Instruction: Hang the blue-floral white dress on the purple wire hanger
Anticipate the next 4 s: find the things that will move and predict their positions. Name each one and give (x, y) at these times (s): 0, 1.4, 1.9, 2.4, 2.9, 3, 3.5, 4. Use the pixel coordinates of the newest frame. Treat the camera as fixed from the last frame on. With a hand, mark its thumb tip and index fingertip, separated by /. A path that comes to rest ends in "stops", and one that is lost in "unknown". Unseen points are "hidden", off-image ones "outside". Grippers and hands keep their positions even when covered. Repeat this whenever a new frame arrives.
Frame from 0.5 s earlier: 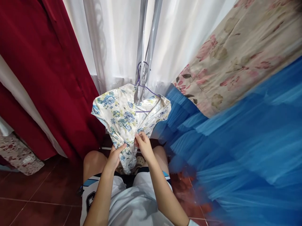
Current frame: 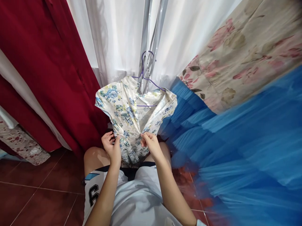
blue-floral white dress: (132, 122) (145, 121) (137, 118) (138, 128) (136, 147) (136, 148) (159, 144) (142, 125)
left hand: (120, 136)/(112, 133) (141, 116)/(141, 109) (125, 69)/(126, 73) (114, 105)/(115, 108) (145, 119)/(147, 122) (145, 118)/(147, 121) (147, 147)/(146, 145) (125, 117)/(124, 121)
right hand: (141, 134)/(143, 142) (145, 88)/(142, 96) (141, 101)/(142, 109) (149, 121)/(148, 127) (133, 144)/(132, 135) (132, 142)/(130, 138) (174, 118)/(172, 116) (158, 86)/(159, 92)

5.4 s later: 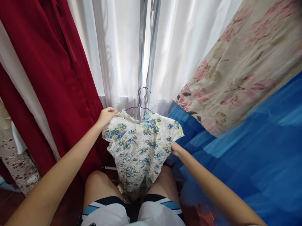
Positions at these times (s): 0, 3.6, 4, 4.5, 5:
purple wire hanger: (140, 108) (160, 108) (149, 104) (147, 113) (149, 111)
left hand: (119, 112)/(117, 113) (112, 144)/(122, 143) (127, 159)/(126, 153) (131, 171)/(130, 162) (131, 176)/(129, 168)
right hand: (159, 139)/(156, 137) (171, 135)/(173, 112) (167, 130)/(164, 104) (163, 128)/(158, 126) (154, 152)/(153, 144)

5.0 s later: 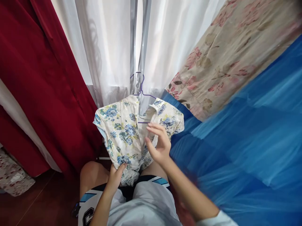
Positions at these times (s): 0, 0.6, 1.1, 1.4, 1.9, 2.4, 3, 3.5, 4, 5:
blue-floral white dress: (131, 138) (133, 139) (134, 140) (134, 135) (137, 133) (141, 138) (139, 132) (150, 139) (137, 156) (145, 159)
left hand: (126, 164)/(123, 156) (126, 167)/(123, 162) (103, 161)/(100, 158) (138, 161)/(139, 158) (140, 167)/(147, 164) (138, 124)/(141, 117) (109, 94)/(111, 98) (127, 127)/(128, 131) (139, 130)/(140, 135) (130, 157)/(129, 159)
right hand: (148, 139)/(147, 131) (145, 154)/(149, 164) (149, 152)/(148, 163) (139, 156)/(138, 167) (142, 110)/(140, 118) (147, 108)/(142, 117) (143, 121)/(142, 129) (169, 130)/(168, 135) (152, 140)/(148, 147) (155, 149)/(147, 136)

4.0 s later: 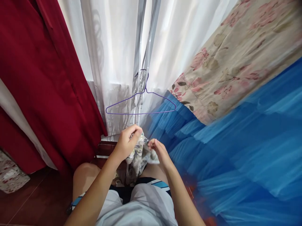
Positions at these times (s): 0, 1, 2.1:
blue-floral white dress: (138, 158) (147, 162) (135, 134)
left hand: (142, 131)/(143, 136) (131, 159)/(130, 160) unknown
right hand: (154, 141)/(150, 148) (159, 152)/(150, 137) (150, 118)/(151, 118)

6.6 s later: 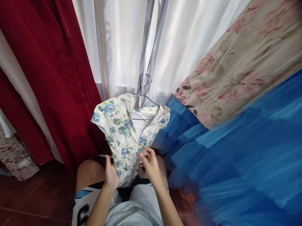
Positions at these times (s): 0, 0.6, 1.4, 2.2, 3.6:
blue-floral white dress: (128, 138) (130, 138) (137, 131) (134, 126) (155, 138)
left hand: (115, 154)/(124, 150) (117, 155)/(113, 148) (142, 157)/(144, 160) (99, 93)/(101, 95) (134, 142)/(133, 143)
right hand: (141, 154)/(143, 151) (138, 151)/(141, 158) (140, 102)/(141, 107) (140, 123)/(142, 127) (170, 103)/(171, 108)

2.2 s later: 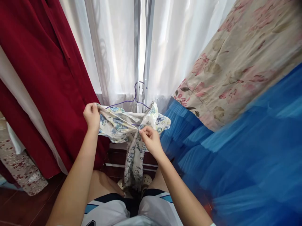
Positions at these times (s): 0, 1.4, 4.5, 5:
blue-floral white dress: (134, 135) (155, 146) hidden hidden
left hand: (97, 106)/(99, 107) (134, 152)/(133, 153) unknown
right hand: (139, 131)/(142, 135) (167, 109)/(169, 114) (166, 177)/(158, 179) (150, 170)/(151, 169)

